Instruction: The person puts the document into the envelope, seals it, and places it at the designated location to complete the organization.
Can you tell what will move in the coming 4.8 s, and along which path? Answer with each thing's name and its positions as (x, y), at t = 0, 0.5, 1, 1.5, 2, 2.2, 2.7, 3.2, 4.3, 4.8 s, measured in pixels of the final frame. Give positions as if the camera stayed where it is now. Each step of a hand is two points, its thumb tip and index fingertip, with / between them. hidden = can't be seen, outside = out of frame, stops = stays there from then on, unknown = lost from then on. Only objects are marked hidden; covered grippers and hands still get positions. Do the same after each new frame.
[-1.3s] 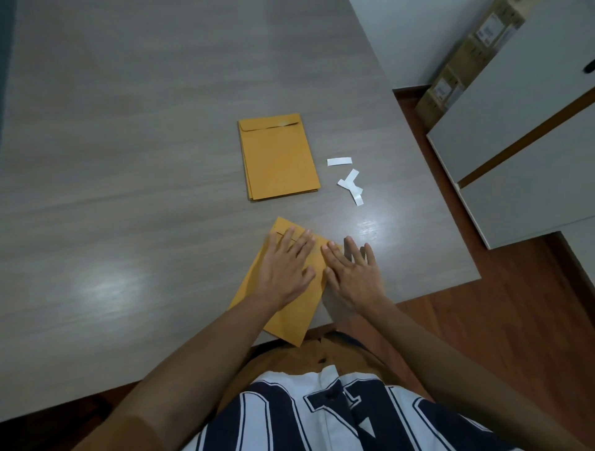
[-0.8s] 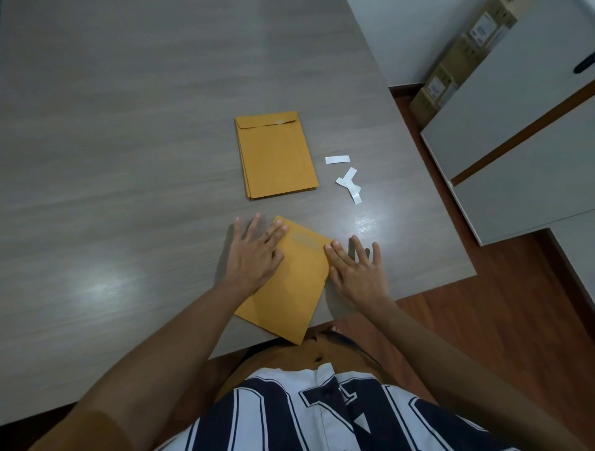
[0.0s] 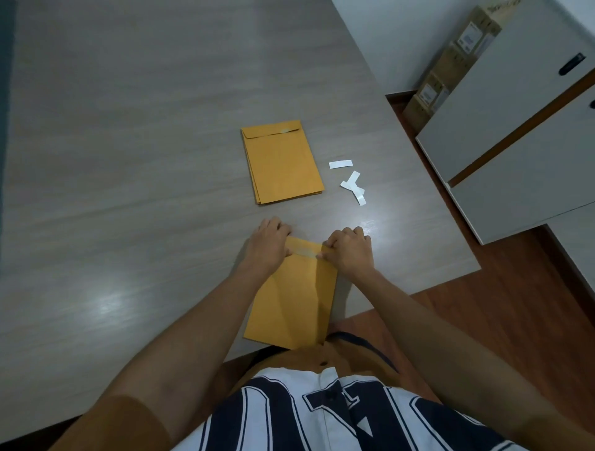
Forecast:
yellow envelope with taped flap: (294, 293) (291, 248) (286, 170) (278, 164) (278, 163) (278, 162) (278, 164) (280, 171) (288, 203) (417, 153)
stack of yellow envelopes: (282, 162) (282, 162) hidden hidden hidden hidden (278, 169) (280, 176) (287, 202) (411, 152)
left hand: (293, 248)/(289, 229) (272, 202)/(272, 195) (252, 137)/(249, 131) (243, 138)/(246, 126) (263, 150)/(260, 143) (265, 148)/(261, 142) (259, 144)/(239, 151) (262, 157)/(255, 157) (277, 222)/(267, 207) (397, 169)/(389, 148)
right hand: (317, 252)/(327, 244) (310, 205)/(320, 198) (290, 130)/(296, 123) (283, 129)/(289, 124) (287, 139)/(281, 136) (282, 138)/(279, 136) (282, 146)/(308, 130) (281, 154)/(302, 140) (310, 214)/(313, 201) (431, 176)/(443, 164)

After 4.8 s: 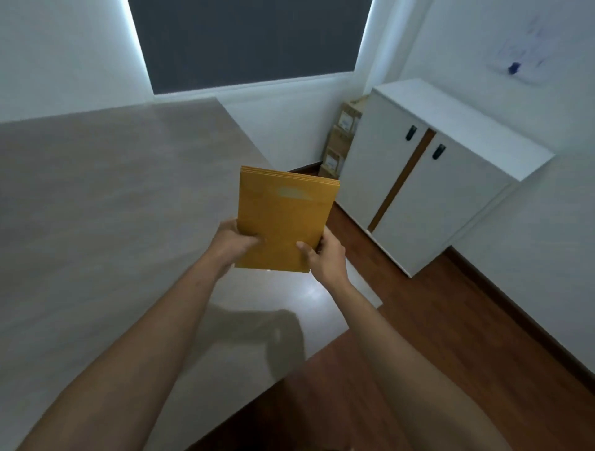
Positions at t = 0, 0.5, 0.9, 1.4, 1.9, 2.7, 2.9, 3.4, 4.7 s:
yellow envelope with taped flap: (282, 221) (475, 183) (526, 165) (521, 124) (509, 115) (476, 108) (470, 108) (466, 116) (467, 113)
stack of yellow envelopes: (282, 220) (475, 182) (527, 164) (521, 124) (509, 115) (476, 108) (470, 108) (466, 116) (467, 113)
left hand: (268, 237)/(261, 221) (461, 196)/(459, 177) (519, 169)/(502, 155) (511, 127)/(498, 117) (502, 116)/(489, 109) (465, 105)/(458, 98) (460, 104)/(453, 97) (456, 111)/(449, 104) (447, 122)/(454, 103)
right hand: (296, 238)/(307, 225) (487, 206)/(495, 196) (538, 185)/(545, 181) (529, 140)/(536, 140) (518, 127)/(521, 128) (480, 116)/(491, 117) (474, 115)/(486, 117) (470, 120)/(485, 121) (454, 126)/(474, 123)

